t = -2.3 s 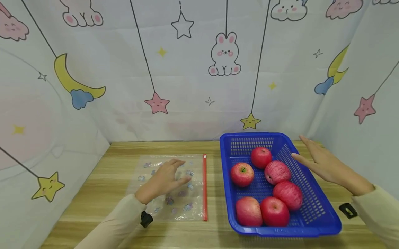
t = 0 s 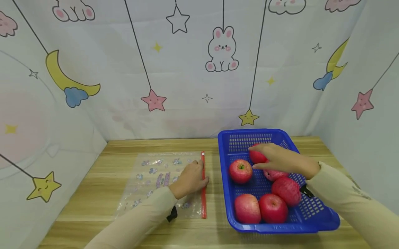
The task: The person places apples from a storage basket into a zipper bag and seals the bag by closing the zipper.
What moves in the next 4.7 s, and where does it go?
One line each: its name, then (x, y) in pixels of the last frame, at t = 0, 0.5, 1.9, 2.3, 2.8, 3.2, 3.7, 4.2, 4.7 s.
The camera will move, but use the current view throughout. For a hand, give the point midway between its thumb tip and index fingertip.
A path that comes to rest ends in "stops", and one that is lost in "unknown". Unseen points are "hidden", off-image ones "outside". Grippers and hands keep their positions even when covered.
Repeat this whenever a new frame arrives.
small red apple with stem: (240, 171) (240, 171) (240, 171) (239, 171) (239, 171) (239, 171) (240, 169) (242, 163) (242, 160)
left hand: (202, 171) (201, 172) (199, 176) (198, 175) (196, 174) (196, 173) (194, 172) (194, 170) (192, 168)
right hand: (247, 157) (242, 161) (235, 166) (233, 169) (232, 169) (233, 170) (234, 168) (236, 163) (236, 159)

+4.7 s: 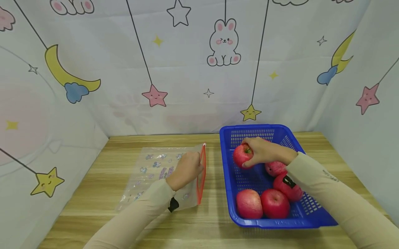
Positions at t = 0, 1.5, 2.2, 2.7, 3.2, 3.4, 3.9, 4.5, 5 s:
clear zipper bag with red seal: (165, 175) (164, 173) (162, 171) (161, 170) (161, 169) (162, 168) (175, 179) (176, 177) (177, 176)
small red apple with stem: (244, 156) (242, 145) (229, 142) (216, 143) (208, 145) (206, 146) stops
left hand: (194, 164) (191, 159) (190, 158) (189, 158) (190, 157) (189, 157) (191, 153) (190, 151) (190, 150)
right hand: (238, 155) (236, 145) (223, 141) (212, 143) (204, 145) (202, 146) stops

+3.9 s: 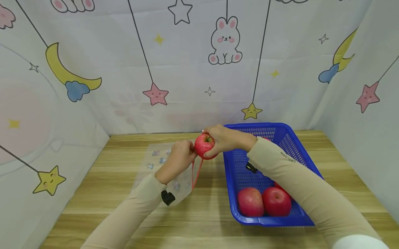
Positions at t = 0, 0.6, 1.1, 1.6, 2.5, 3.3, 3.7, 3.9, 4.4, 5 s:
clear zipper bag with red seal: (176, 177) (177, 176) (178, 174) (180, 173) (180, 172) (180, 171) stops
small red apple with stem: (205, 146) (207, 146) (206, 146) (205, 147) (203, 148) (200, 150) (198, 151) (198, 151) (194, 166) (194, 166)
left hand: (192, 152) (191, 150) (191, 149) (190, 146) (190, 144) (189, 143) (188, 142) stops
right hand: (201, 145) (202, 147) (202, 147) (202, 148) (200, 149) (197, 150) (196, 151) (196, 152) (199, 150) (206, 147)

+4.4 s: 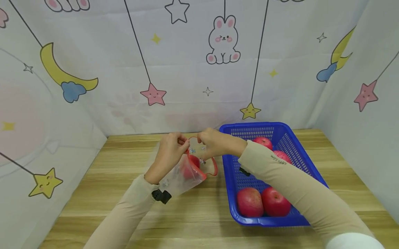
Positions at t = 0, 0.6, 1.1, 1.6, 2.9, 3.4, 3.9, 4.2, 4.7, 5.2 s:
clear zipper bag with red seal: (180, 169) (179, 169) (179, 166) (179, 165) (180, 162) (181, 160) (182, 159) (181, 159) (181, 158) (181, 155)
small red apple with stem: (191, 167) (191, 167) (191, 167) (191, 167) (190, 165) (186, 165) (181, 164) (179, 163) (178, 163) (168, 164)
left hand: (186, 142) (185, 140) (183, 137) (182, 136) (180, 129) (179, 126) (178, 126) (177, 125) (176, 123) (174, 119)
right hand: (197, 150) (205, 147) (216, 147) (226, 148) (239, 174) (242, 182) (244, 189) (243, 193) (242, 198) (242, 199)

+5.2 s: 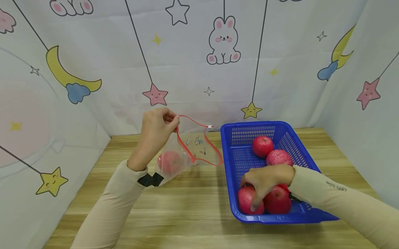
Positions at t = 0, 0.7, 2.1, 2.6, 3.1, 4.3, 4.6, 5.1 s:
large pinkish-red apple: (251, 200) (251, 200) (251, 193) (252, 189) (255, 183) (256, 166) (254, 162) (252, 154)
right hand: (243, 197) (243, 200) (243, 192) (244, 187) (247, 182) (248, 164) (247, 160) (244, 153)

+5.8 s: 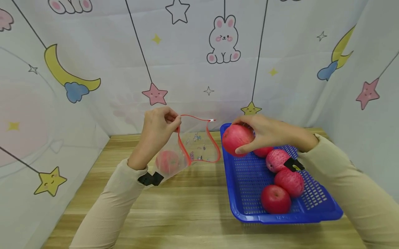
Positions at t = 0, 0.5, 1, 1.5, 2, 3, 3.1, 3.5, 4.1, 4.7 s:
large pinkish-red apple: (238, 140) (223, 133) (219, 132) (211, 131) (204, 134) (180, 166) stops
right hand: (230, 139) (217, 133) (211, 132) (204, 132) (197, 135) (202, 137) (204, 137) (215, 135) (232, 134) (243, 134)

